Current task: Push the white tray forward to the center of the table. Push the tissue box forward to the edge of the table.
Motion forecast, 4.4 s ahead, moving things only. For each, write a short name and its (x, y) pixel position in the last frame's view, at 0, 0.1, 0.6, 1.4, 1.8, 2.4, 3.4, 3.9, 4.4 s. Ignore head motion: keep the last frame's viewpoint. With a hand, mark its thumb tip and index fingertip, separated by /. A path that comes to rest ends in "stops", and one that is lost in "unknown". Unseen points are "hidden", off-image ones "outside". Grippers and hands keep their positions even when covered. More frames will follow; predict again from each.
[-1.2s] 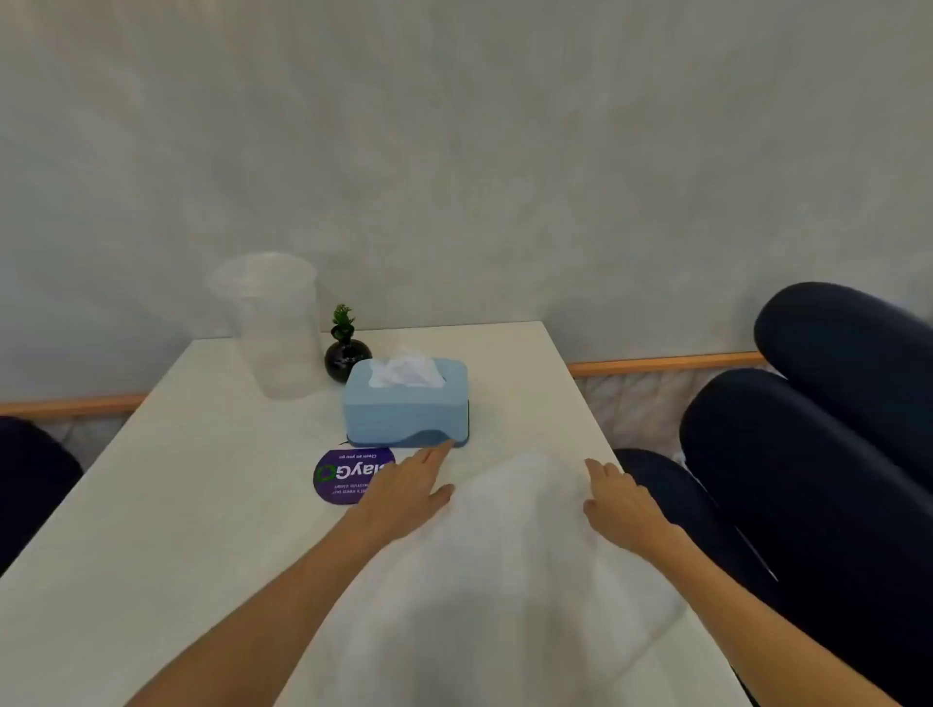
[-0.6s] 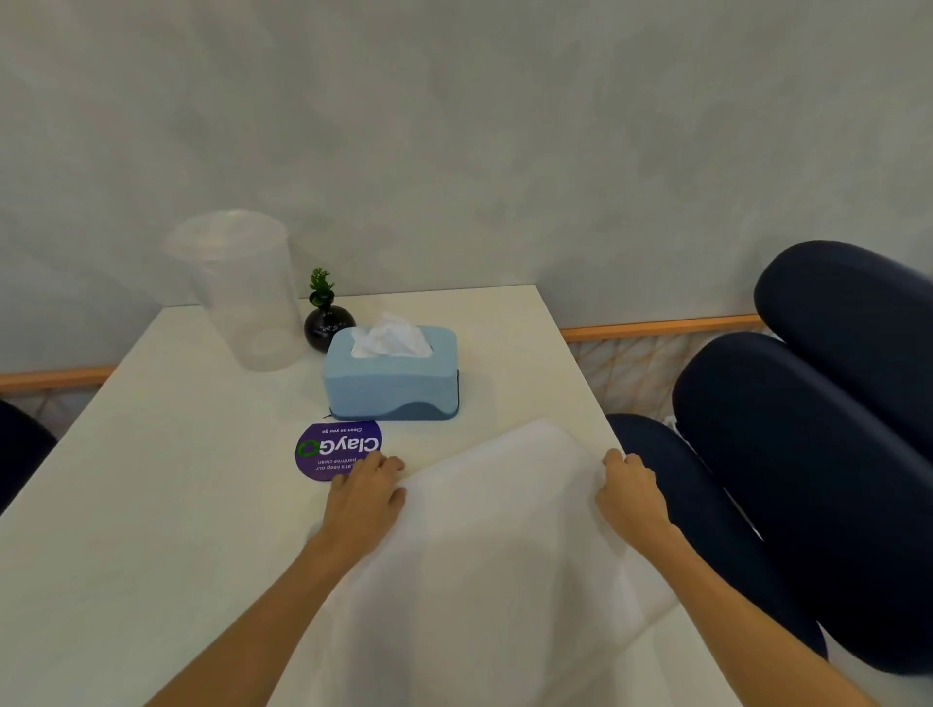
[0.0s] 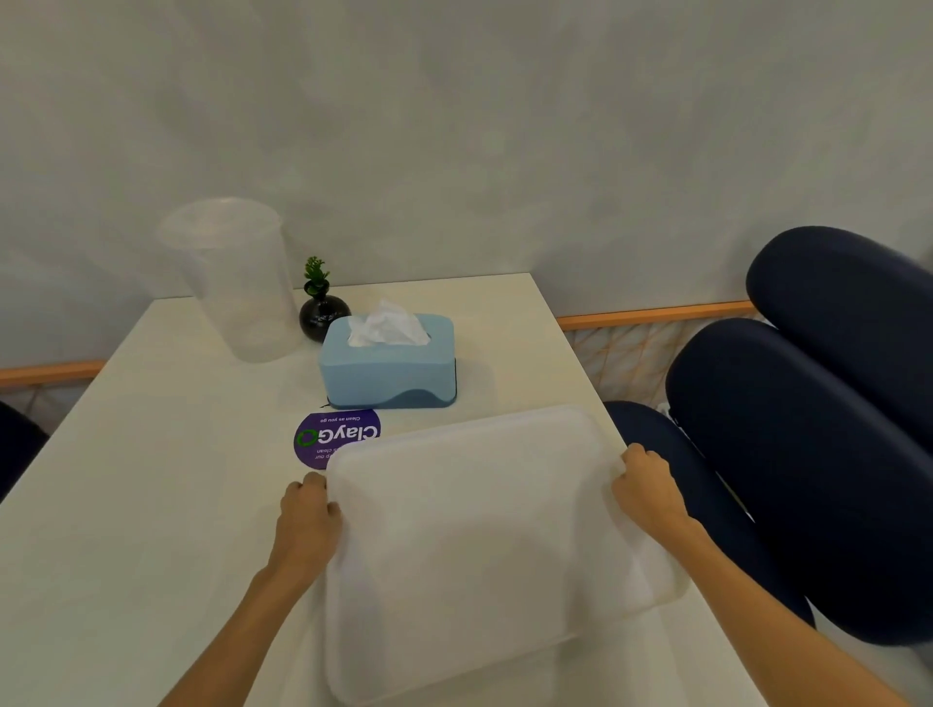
white plastic tray: (491, 544) (485, 538) (480, 521) (485, 525) (485, 525) (485, 525) (485, 525) hidden hidden
light blue tissue box: (388, 360) (388, 360) (388, 360) (388, 360) (388, 360) (402, 353) (472, 278) (480, 271) (479, 268)
left hand: (325, 504)/(325, 492) (320, 494)/(322, 481) (331, 479)/(333, 460) (308, 428)/(300, 410) (314, 339)/(299, 352) (360, 342)/(348, 360) (442, 267)/(430, 286) (454, 257)/(440, 277) (455, 256)/(441, 276)
right hand: (628, 476)/(627, 468) (626, 472)/(626, 468) (621, 470)/(625, 455) (582, 432)/(579, 411) (463, 356)/(476, 353) (446, 344)/(450, 344) (507, 268)/(511, 273) (515, 261)/(519, 264) (514, 260)/(517, 266)

